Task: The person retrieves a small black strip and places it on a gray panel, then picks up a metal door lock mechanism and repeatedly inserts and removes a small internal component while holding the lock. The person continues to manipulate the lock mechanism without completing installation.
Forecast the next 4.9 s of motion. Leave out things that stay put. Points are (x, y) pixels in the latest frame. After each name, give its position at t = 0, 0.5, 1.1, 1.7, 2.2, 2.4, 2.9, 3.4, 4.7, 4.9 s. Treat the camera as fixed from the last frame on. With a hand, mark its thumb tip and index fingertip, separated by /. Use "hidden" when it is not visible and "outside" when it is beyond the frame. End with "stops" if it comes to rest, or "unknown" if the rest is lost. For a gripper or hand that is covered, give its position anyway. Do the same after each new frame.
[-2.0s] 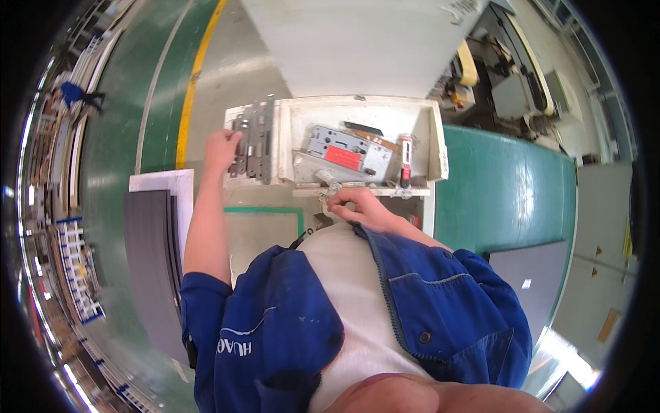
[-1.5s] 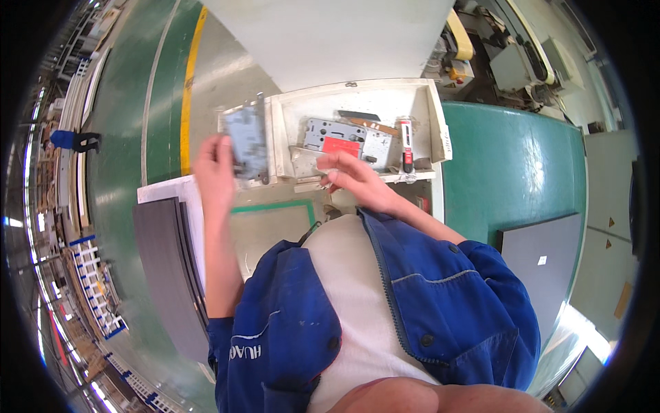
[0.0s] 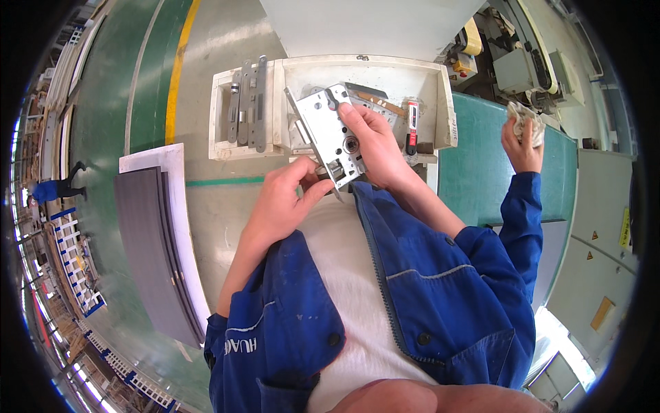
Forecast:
silver metal mortise lock body: (328, 136) (297, 143) (263, 159) (266, 128) (270, 123) (276, 124) (312, 129) (306, 192) (281, 199) (284, 193)
left hand: (328, 182)/(314, 179) (293, 194)/(286, 175) (261, 208)/(251, 194) (252, 167)/(247, 144) (254, 153)/(254, 131) (257, 158)/(260, 134) (261, 169)/(263, 138) (252, 187)/(244, 159) (247, 174)/(258, 161) (256, 171)/(264, 166)
right hand: (346, 104)/(328, 122) (310, 111)/(295, 129) (266, 127)/(267, 146) (263, 131)/(289, 143) (260, 138)/(275, 127) (269, 138)/(283, 128) (292, 162)/(291, 133) (288, 189)/(269, 143) (302, 135)/(287, 111) (279, 165)/(273, 141)

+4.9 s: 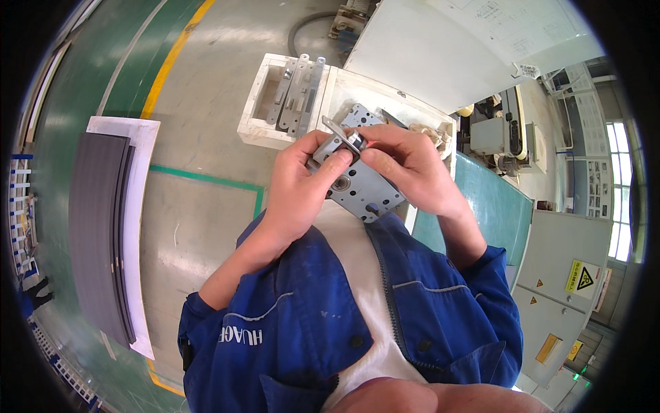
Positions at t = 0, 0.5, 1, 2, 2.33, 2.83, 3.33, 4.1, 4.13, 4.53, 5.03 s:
silver metal mortise lock body: (360, 180) (347, 186) (348, 185) (343, 195) (344, 197) (344, 192) (342, 194) (332, 169) (333, 168) (335, 164) (330, 150)
left hand: (344, 151)/(347, 150) (336, 160)/(339, 155) (342, 161)/(342, 156) (347, 177)/(353, 155) (349, 178)/(355, 153) (353, 178)/(351, 151) (356, 188)/(355, 157) (323, 138)/(328, 123) (321, 136)/(328, 121) (302, 103)/(327, 119) (312, 88)/(326, 112)
right hand: (369, 153)/(357, 132) (353, 163)/(344, 147) (358, 160)/(345, 141) (372, 177)/(370, 149) (377, 178)/(372, 149) (382, 156)/(357, 134) (368, 161)/(356, 148) (357, 139)/(339, 125) (357, 138)/(340, 124) (355, 145)/(349, 132) (348, 138)/(345, 124)

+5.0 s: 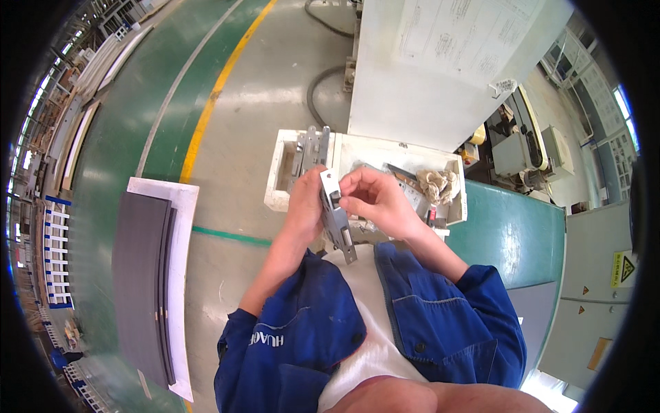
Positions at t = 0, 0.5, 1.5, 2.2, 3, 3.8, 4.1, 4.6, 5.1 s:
silver metal mortise lock body: (334, 214) (338, 214) (336, 228) (337, 235) (334, 226) (338, 219) (336, 222) stops
left hand: (313, 163)/(329, 181) (331, 174)/(334, 181) (337, 214)/(337, 198) (346, 233)/(338, 205) (335, 212)/(334, 192) (321, 197)/(324, 180) (323, 196)/(324, 176) (323, 196)/(322, 175) (321, 197)/(322, 184)
right hand: (344, 203)/(341, 191) (350, 196)/(349, 193) (347, 207)/(348, 203) (356, 216)/(355, 211) (358, 198)/(342, 190) (351, 197)/(342, 185) (355, 197)/(346, 189) stops

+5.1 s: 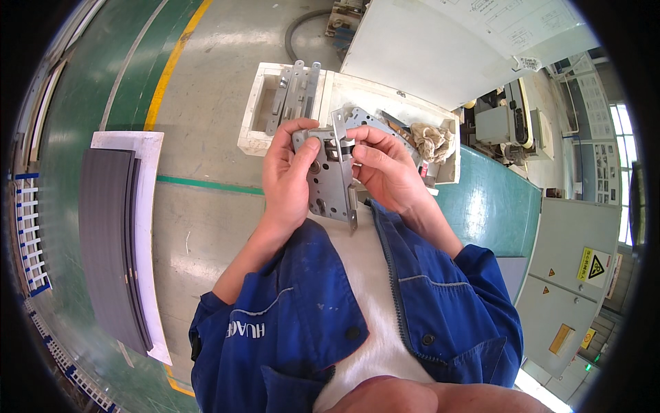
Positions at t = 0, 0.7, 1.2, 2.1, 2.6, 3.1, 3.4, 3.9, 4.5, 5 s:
right hand: (360, 147)/(345, 136) (344, 158)/(343, 151) (347, 157)/(342, 147) (349, 153)/(341, 147) (359, 148)/(349, 124) (342, 164)/(339, 148) (338, 163)/(333, 143) (339, 161)/(332, 150) (338, 161)/(336, 146) (347, 155)/(348, 129)

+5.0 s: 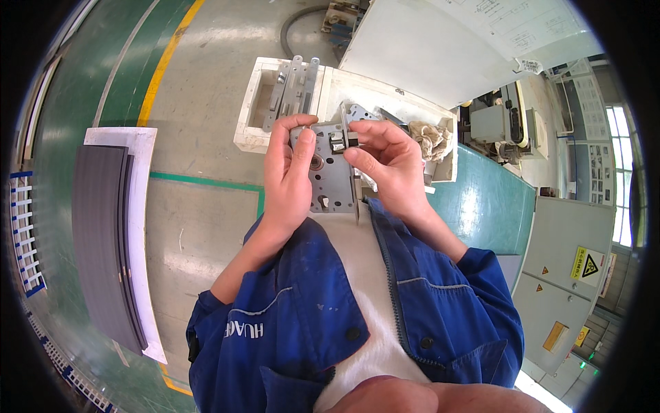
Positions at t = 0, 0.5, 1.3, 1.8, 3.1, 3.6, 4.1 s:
silver metal mortise lock body: (328, 170) (327, 171) (327, 176) (336, 178) (333, 173) (331, 174) (343, 169)
left hand: (310, 132)/(313, 120) (315, 134)/(316, 120) (318, 139)/(321, 124) (328, 145)/(328, 126) (322, 144)/(324, 127) (319, 142)/(322, 126) (327, 132)/(332, 118)
right hand: (348, 153)/(349, 127) (364, 158)/(357, 131) (367, 163)/(361, 140) (365, 158)/(363, 140) (364, 156)/(355, 147) (364, 153)/(355, 144) (377, 145)/(359, 134)

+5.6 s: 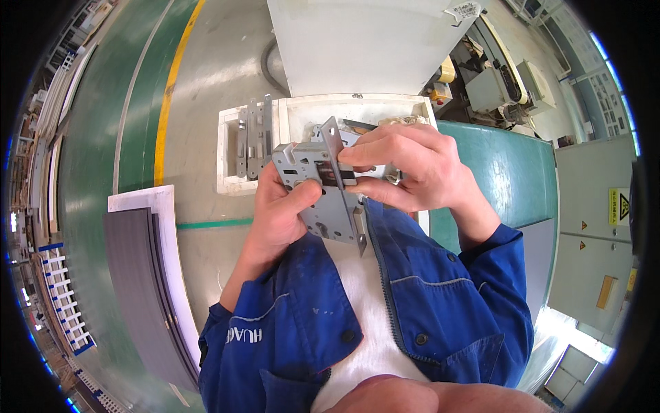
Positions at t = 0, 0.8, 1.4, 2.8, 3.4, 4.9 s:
silver metal mortise lock body: (323, 192) (299, 181) (286, 174) (289, 169) (294, 170) (304, 165)
left hand: (317, 186)/(320, 155) (290, 170)/(291, 132) (278, 169)/(280, 125) (284, 156)/(290, 121) (286, 158)/(290, 122) (304, 143)/(305, 130)
right hand: (355, 189)/(350, 158) (331, 152)/(321, 128) (323, 152)/(314, 124) (333, 157)/(324, 121) (337, 149)/(328, 124) (329, 134)/(319, 127)

